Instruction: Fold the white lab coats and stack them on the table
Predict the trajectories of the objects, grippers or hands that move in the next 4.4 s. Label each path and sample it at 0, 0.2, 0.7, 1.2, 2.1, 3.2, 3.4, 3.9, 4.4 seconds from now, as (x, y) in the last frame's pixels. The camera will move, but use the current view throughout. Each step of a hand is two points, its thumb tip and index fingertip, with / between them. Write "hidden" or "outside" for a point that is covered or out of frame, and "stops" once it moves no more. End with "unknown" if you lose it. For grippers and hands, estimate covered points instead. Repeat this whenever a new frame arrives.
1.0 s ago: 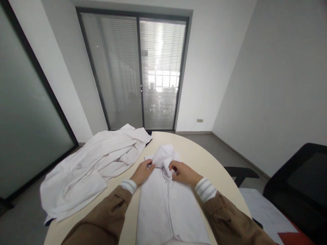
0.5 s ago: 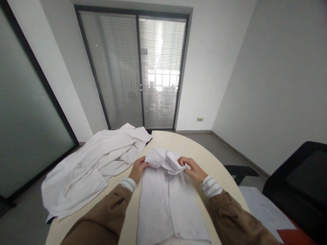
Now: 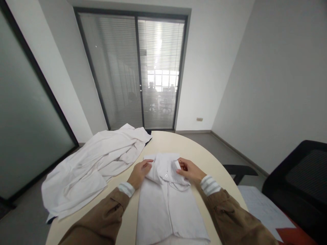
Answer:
white lab coat: (167, 197) (167, 198) (168, 197) (168, 196) (167, 173) stops
left hand: (152, 165)/(154, 162) (154, 171)/(154, 164) (152, 172)/(150, 178) (154, 175)/(151, 180) (152, 166)/(155, 162) (149, 164)/(147, 159) (148, 166)/(146, 160) (147, 167)/(147, 163) (147, 167)/(147, 164)
right hand: (176, 170)/(178, 168) (179, 170)/(183, 173) (180, 158)/(183, 161) (177, 170)/(182, 173) (178, 166)/(175, 163) (183, 162)/(184, 158) (182, 164)/(185, 161) (184, 167)/(186, 163) (188, 176)/(183, 167)

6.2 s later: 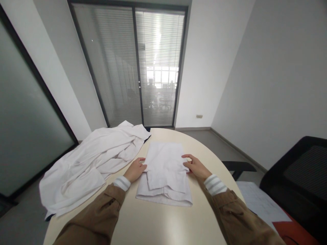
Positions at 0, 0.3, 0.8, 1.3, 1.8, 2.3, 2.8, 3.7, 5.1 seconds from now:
white lab coat: (165, 171) (165, 174) (166, 176) (167, 183) (168, 190) (169, 192) (168, 192) (168, 190) (173, 177)
left hand: (145, 165)/(146, 161) (144, 175)/(149, 164) (147, 174)/(144, 157) (148, 170)/(142, 157) (149, 180)/(147, 161) (151, 171)/(145, 158) (148, 152)/(146, 148) (148, 150)/(147, 146) (162, 177)/(167, 162)
right hand: (183, 164)/(182, 158) (186, 173)/(178, 165) (181, 169)/(177, 162) (181, 166)/(178, 158) (184, 174)/(179, 165) (182, 171)/(179, 160) (181, 150)/(181, 149) (180, 149)/(180, 147) (182, 150)/(186, 141)

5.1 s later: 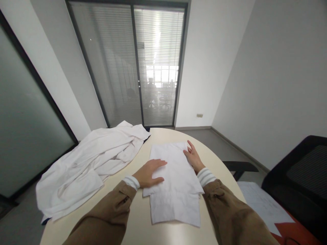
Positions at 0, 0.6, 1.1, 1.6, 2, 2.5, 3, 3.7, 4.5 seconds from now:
white lab coat: (173, 179) (169, 175) (169, 174) (165, 168) (166, 168) (165, 167) (164, 164) (164, 166) (164, 161)
left hand: (162, 179)/(167, 164) (160, 173)/(163, 166) (158, 197)/(163, 173) (148, 183)/(158, 172) (143, 179)/(155, 177) (147, 179)/(153, 174) (149, 171)/(151, 172) (145, 167)/(142, 162) (151, 171)/(148, 161)
right hand: (182, 150)/(187, 141) (179, 158)/(180, 150) (177, 162)/(178, 153) (178, 177)/(174, 161) (183, 173)/(179, 169) (188, 180)/(177, 171) (180, 171)/(179, 169) (181, 179)/(177, 165) (179, 166)/(180, 165)

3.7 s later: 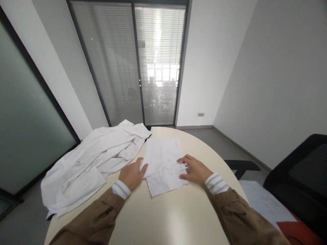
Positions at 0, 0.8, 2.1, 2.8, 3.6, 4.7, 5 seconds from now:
white lab coat: (165, 165) (165, 159) (164, 158) (163, 158) (163, 160) (166, 168) (166, 168)
left hand: (146, 165)/(144, 160) (152, 169)/(149, 159) (148, 160)/(146, 150) (149, 170)/(152, 168) (152, 178)/(154, 176) (153, 169)/(158, 173) (155, 178)/(158, 166)
right hand: (182, 177)/(177, 163) (180, 165)/(181, 164) (180, 156)/(180, 152) (174, 171)/(169, 165) (173, 178)/(171, 177) (176, 178)/(174, 173) (176, 177)/(173, 164)

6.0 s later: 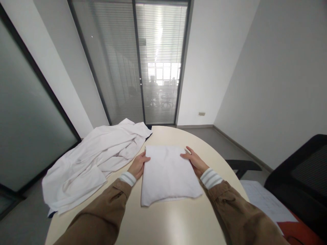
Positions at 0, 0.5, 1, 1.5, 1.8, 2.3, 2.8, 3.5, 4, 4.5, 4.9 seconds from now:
left hand: (152, 159)/(152, 150) (154, 161)/(153, 150) (155, 161)/(154, 155) (152, 158)/(152, 153) (152, 157)/(154, 154) (146, 153)/(146, 152) (151, 162)/(147, 159) (147, 161)/(148, 158) (161, 168)/(162, 156) (162, 170)/(160, 158) (161, 169)/(160, 158)
right hand: (180, 155)/(184, 146) (181, 166)/(177, 153) (182, 162)/(178, 153) (183, 164)/(182, 163) (182, 162)/(181, 158) (183, 160)/(185, 160) (184, 159)/(185, 159) (185, 155)/(182, 155) (177, 158)/(174, 153) (164, 175)/(164, 159) (168, 190)/(163, 161)

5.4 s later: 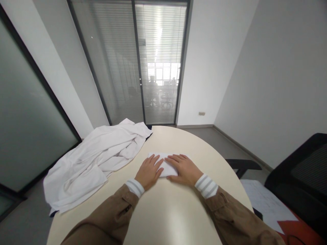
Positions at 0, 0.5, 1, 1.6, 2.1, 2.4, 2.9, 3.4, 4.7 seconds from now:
white lab coat: (168, 165) (168, 162) (169, 161) (171, 162) (170, 162) (170, 161) (173, 159) (185, 153) (196, 145)
left hand: (162, 169)/(165, 159) (158, 169)/(166, 162) (159, 172)/(166, 163) (156, 167)/(161, 158) (161, 170)/(165, 160) (162, 172)/(164, 159) (158, 166)/(156, 155) (157, 168)/(155, 159) (133, 147)/(130, 139)
right hand: (169, 178)/(165, 159) (176, 172)/(164, 161) (175, 168)/(170, 158) (189, 158)/(184, 154) (181, 172)/(174, 159) (183, 175)/(174, 170) (172, 172)/(167, 162) (179, 158)/(179, 150) (182, 147)/(184, 140)

